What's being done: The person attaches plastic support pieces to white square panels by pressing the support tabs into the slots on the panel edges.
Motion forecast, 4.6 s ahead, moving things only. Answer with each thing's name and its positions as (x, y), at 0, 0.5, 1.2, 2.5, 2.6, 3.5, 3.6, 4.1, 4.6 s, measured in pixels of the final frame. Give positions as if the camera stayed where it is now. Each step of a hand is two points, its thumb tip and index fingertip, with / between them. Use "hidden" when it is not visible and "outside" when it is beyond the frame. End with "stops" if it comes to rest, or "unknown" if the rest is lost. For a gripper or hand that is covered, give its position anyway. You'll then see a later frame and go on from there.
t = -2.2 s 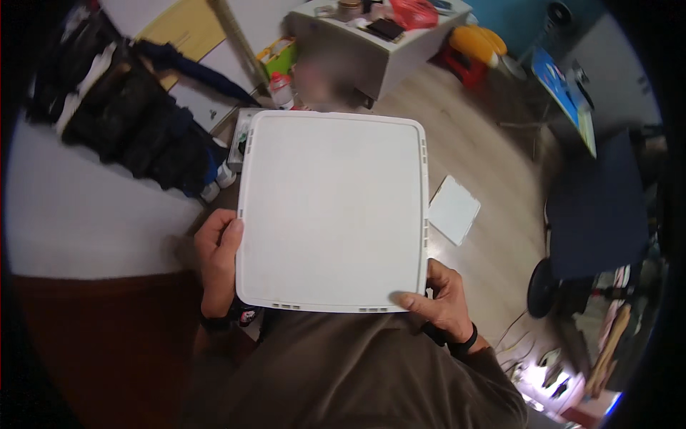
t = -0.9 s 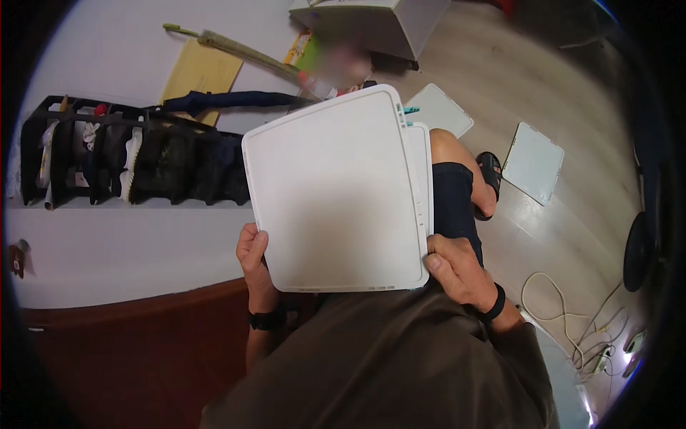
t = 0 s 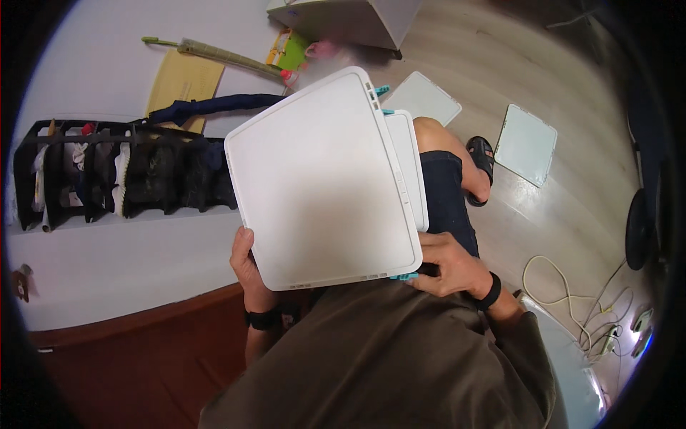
white square plastic panel: (322, 191) (317, 182) (324, 179) (319, 181) (313, 184) (344, 168) (352, 168) (368, 170) (356, 169)
white panel with teal X-shaped supports: (409, 172) (411, 167) (418, 160) (427, 178) (426, 180) (463, 157) (469, 158) (482, 180) (495, 157)
left hand: (246, 227)/(263, 221) (241, 221)/(259, 214) (249, 221)/(264, 208) (251, 223)/(271, 216) (244, 229)/(263, 223) (259, 204)/(279, 198) (264, 203)/(286, 193) (292, 209)/(297, 209) (307, 213)/(307, 212)
right hand: (411, 275)/(400, 262) (392, 264)/(382, 242) (394, 260)/(385, 235) (468, 147)/(464, 131) (447, 126)/(445, 109) (473, 192)/(475, 183) (471, 200)/(476, 192) (474, 214)/(475, 197) (503, 200)/(498, 172)

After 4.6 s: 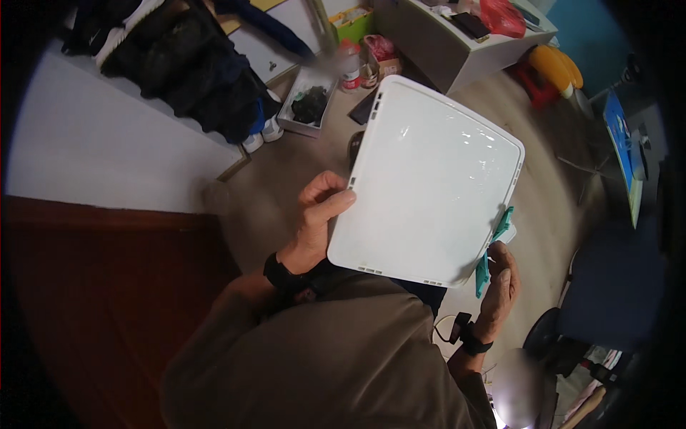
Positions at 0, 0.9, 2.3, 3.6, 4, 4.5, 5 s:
white square plastic panel: (423, 184) (427, 187) (479, 209) (488, 200) (480, 201) (502, 211) (461, 183)
white panel with teal X-shaped supports: (504, 234) (504, 224) (404, 182) (355, 170) (357, 168) (345, 165) (336, 182)
left hand: (348, 192)/(346, 191) (349, 186)/(346, 188) (368, 245)/(393, 218) (339, 228)/(350, 177) (332, 225)/(350, 176) (316, 180)/(342, 142) (381, 64)/(400, 95)
right hand: (496, 265)/(498, 244) (490, 251)/(487, 249) (527, 247)/(507, 253) (529, 239)/(511, 238) (529, 242)/(511, 245) (552, 226)/(539, 228) (563, 114)/(557, 122)

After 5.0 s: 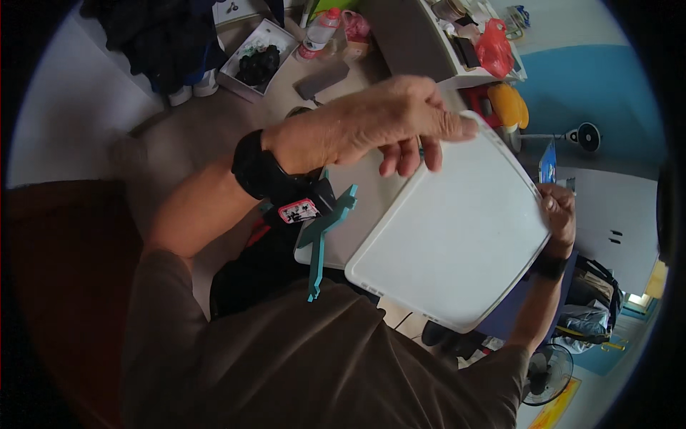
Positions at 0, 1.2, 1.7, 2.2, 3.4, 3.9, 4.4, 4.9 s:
white square plastic panel: (456, 231) (406, 227) (380, 223) (353, 205) (305, 196) (373, 216) (430, 241) (440, 254)
white panel with teal X-shaped supports: (348, 214) hidden (453, 270) (414, 252) (380, 189) stops
left hand: (477, 125)/(443, 137) (323, 248)/(334, 232) (293, 246)/(302, 238) (279, 235)/(284, 225) (252, 234)/(246, 233) (267, 234)/(257, 231) (482, 176)/(470, 104) (467, 184)/(450, 173)
right hand: (546, 198)/(531, 192) (488, 247)/(490, 212) (473, 244)/(459, 211) (458, 242)/(444, 208) (430, 233)/(421, 223) (428, 264)/(436, 226) (427, 265)/(428, 238) (447, 263)/(441, 235)

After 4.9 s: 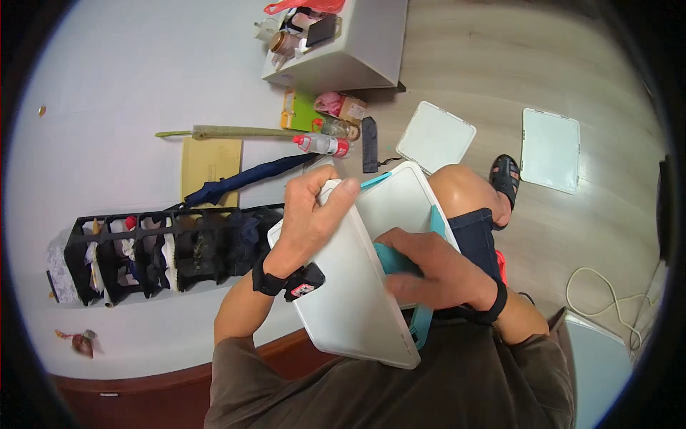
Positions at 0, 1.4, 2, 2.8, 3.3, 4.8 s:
white square plastic panel: (345, 290) (260, 339) (211, 331) (290, 292) (304, 281) (330, 236)
white panel with teal X-shaped supports: (405, 212) (323, 273) (241, 254) (369, 219) (359, 227) (298, 235)
left hand: (350, 182)/(338, 196) (233, 310)/(226, 295) (209, 368)/(202, 358) (291, 333)/(276, 321) (324, 314)/(325, 283) (379, 321)/(351, 269)
right hand: (382, 283)/(383, 249) (267, 347)/(280, 341) (272, 368)/(261, 365) (358, 330)/(347, 325) (353, 321)/(342, 321) (311, 282)/(308, 276)

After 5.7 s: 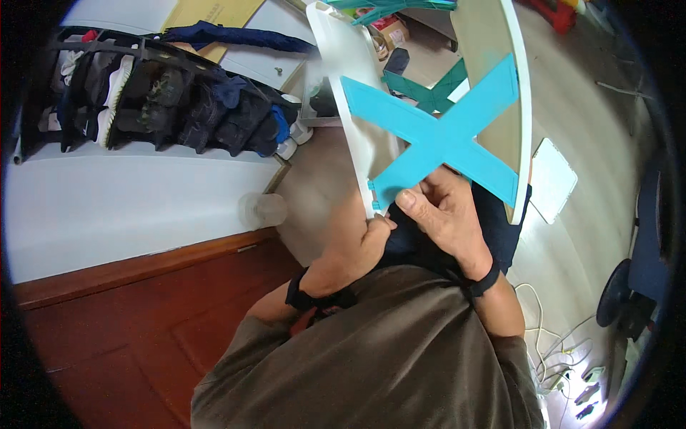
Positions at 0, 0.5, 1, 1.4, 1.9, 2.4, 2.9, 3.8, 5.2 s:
white square plastic panel: (359, 113) (362, 111) (375, 111) (362, 117) (363, 120) (412, 124) (397, 124) (391, 124) (382, 126)
white panel with teal X-shaped supports: (495, 107) (499, 94) (497, 85) (502, 112) (514, 142) (495, 220) (498, 209) (500, 200) (500, 178)
left hand: (377, 215)/(383, 186) (382, 211)/(384, 167) (407, 225)/(399, 172) (259, 49)/(321, 52) (332, 156)/(352, 103) (390, 182)/(398, 145) (369, 179)/(371, 154) (373, 184)/(372, 153) (346, 169)/(348, 163)
right hand: (402, 187)/(399, 175) (389, 171)/(386, 191) (400, 164)/(401, 193) (380, 204)/(386, 212) (406, 232)/(403, 218) (569, 268)/(577, 246) (431, 195)/(395, 160) (430, 192)/(397, 156) (409, 156)/(420, 141)

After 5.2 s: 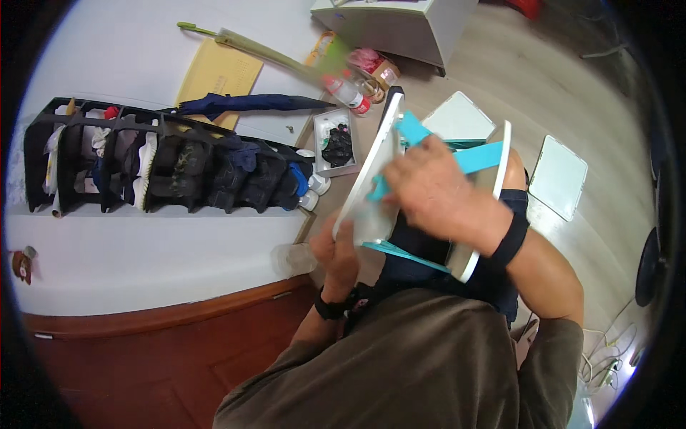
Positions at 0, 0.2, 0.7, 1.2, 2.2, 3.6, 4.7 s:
white square plastic panel: (370, 172) (359, 177) (366, 166) (367, 166) (360, 156) (368, 170) (386, 180)
white panel with teal X-shaped supports: (485, 193) (478, 187) (474, 191) (474, 191) (461, 183) (467, 200) (469, 191)
left hand: (345, 215)/(348, 209) (333, 220)/(341, 212) (347, 209)/(352, 201) (354, 210)/(353, 194) (341, 195)/(337, 176) (368, 75)/(396, 83) (383, 73)/(405, 114)
right hand: (395, 193)/(402, 179) (382, 185)/(391, 168) (378, 204)/(390, 185) (381, 213)/(389, 194) (366, 190)/(379, 173) (402, 154)/(400, 127) (500, 145)/(503, 116)

